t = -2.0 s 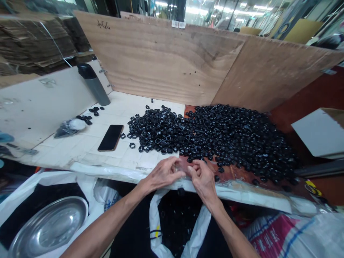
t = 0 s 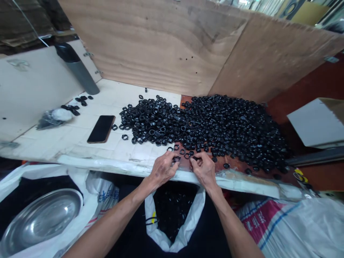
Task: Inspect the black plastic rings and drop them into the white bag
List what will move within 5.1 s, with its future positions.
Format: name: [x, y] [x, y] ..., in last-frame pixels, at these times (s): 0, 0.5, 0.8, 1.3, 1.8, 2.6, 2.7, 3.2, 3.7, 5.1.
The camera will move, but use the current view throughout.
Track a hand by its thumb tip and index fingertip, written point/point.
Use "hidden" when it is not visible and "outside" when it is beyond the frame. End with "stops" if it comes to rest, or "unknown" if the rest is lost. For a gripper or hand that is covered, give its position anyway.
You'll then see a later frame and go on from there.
black plastic ring: [176, 159] [179, 161] [180, 161] [179, 161] [179, 161] [180, 164] [179, 164] [179, 166] hidden hidden
left hand: [177, 162]/[178, 158] [178, 164]/[182, 158] [178, 164]/[182, 158] [178, 164]/[182, 159] [178, 164]/[181, 158] [177, 167]/[180, 164] [178, 168]/[180, 164] [179, 169]/[180, 164] [181, 181]/[183, 171] [183, 158]/[184, 155]
right hand: [192, 158]/[193, 158] [182, 163]/[182, 158] [182, 164]/[182, 160] [181, 163]/[180, 162] [181, 164]/[182, 167] [182, 164]/[181, 165] [182, 166]/[181, 165] [184, 169]/[181, 167] [190, 166]/[190, 165] [190, 158]/[189, 153]

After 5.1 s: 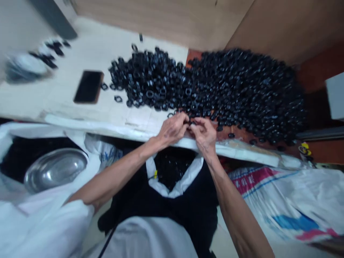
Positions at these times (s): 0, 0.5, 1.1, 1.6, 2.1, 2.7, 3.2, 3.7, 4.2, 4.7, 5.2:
black plastic ring: hidden hidden hidden hidden hidden hidden [200, 120] [179, 119] [177, 121] stops
left hand: [186, 124]/[188, 122] [187, 127]/[191, 120] [189, 126]/[191, 121] [189, 126]/[192, 121] [189, 125]/[191, 121] [189, 129]/[192, 125] [171, 120]/[168, 115] [175, 123]/[181, 117] stops
right hand: [194, 124]/[194, 120] [194, 126]/[195, 120] [194, 126]/[194, 122] [193, 126]/[192, 120] [192, 128]/[189, 130] [192, 127]/[191, 127] [198, 123]/[197, 116] [183, 121]/[181, 116] [181, 124]/[178, 118] [182, 122]/[178, 119] [181, 121]/[178, 121]

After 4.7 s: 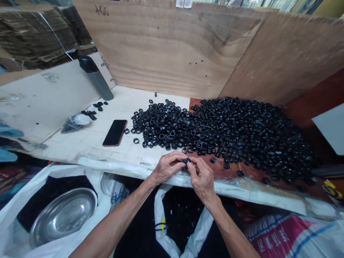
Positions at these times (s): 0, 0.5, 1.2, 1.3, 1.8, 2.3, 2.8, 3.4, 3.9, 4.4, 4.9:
black plastic ring: [186, 161] [185, 162] [185, 161] [185, 160] [185, 160] [187, 171] hidden hidden hidden hidden hidden
black plastic ring: hidden hidden hidden hidden hidden hidden [185, 154] [191, 159] [190, 159] [191, 157] [187, 184]
left hand: [185, 165]/[188, 159] [185, 164]/[188, 159] [184, 163]/[187, 159] [184, 163]/[187, 159] [184, 162]/[186, 159] [185, 172]/[188, 169] [185, 156]/[188, 155] [191, 163]/[193, 157] [190, 162]/[193, 158] [189, 160]/[192, 156] [190, 169]/[190, 167]
right hand: [191, 164]/[187, 160] [190, 162]/[187, 162] [189, 163]/[187, 163] [190, 162]/[187, 166] [188, 165]/[188, 164] [193, 165]/[193, 169] [204, 162]/[204, 159] [195, 161]/[192, 157] [195, 161]/[192, 165] [193, 162]/[193, 163] [197, 163]/[196, 168]

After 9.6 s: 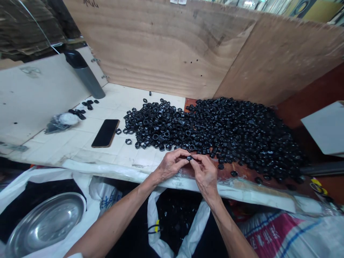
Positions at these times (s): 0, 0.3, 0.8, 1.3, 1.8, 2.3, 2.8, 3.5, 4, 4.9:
left hand: [188, 160]/[192, 157] [188, 160]/[191, 156] [187, 159]/[190, 155] [187, 159]/[190, 156] [187, 159]/[189, 155] [187, 160]/[191, 157] [191, 156]/[191, 145] [177, 162]/[182, 155] [178, 164]/[181, 157] [182, 166]/[182, 160]
right hand: [193, 160]/[191, 158] [193, 160]/[190, 156] [193, 159]/[190, 155] [191, 160]/[189, 162] [190, 161]/[189, 164] [190, 161]/[190, 161] [204, 158]/[209, 149] [193, 162]/[190, 160] [194, 167]/[192, 166] [184, 164]/[184, 160]

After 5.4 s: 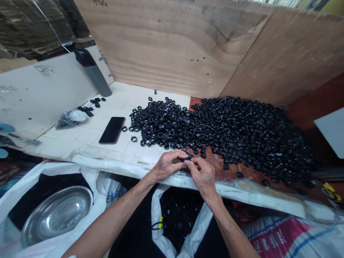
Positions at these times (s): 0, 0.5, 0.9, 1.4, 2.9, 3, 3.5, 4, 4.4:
black plastic ring: [189, 158] [188, 160] [187, 159] [187, 159] hidden [188, 195] hidden hidden hidden
black plastic ring: hidden hidden hidden hidden [196, 162] [197, 163] [193, 156] [190, 160] [189, 161]
left hand: [187, 165]/[188, 159] [187, 164]/[188, 159] [185, 162]/[187, 156] [186, 164]/[188, 157] [185, 183]/[187, 171] [186, 163]/[187, 157] [187, 160]/[190, 153] [190, 164]/[190, 158] [189, 165]/[191, 160]
right hand: [188, 162]/[189, 162] [191, 162]/[187, 160] [188, 164]/[188, 168] [189, 164]/[188, 166] [193, 171]/[195, 175] [195, 166]/[195, 162] [195, 161]/[196, 157] [190, 163]/[192, 160] [190, 163]/[192, 165]

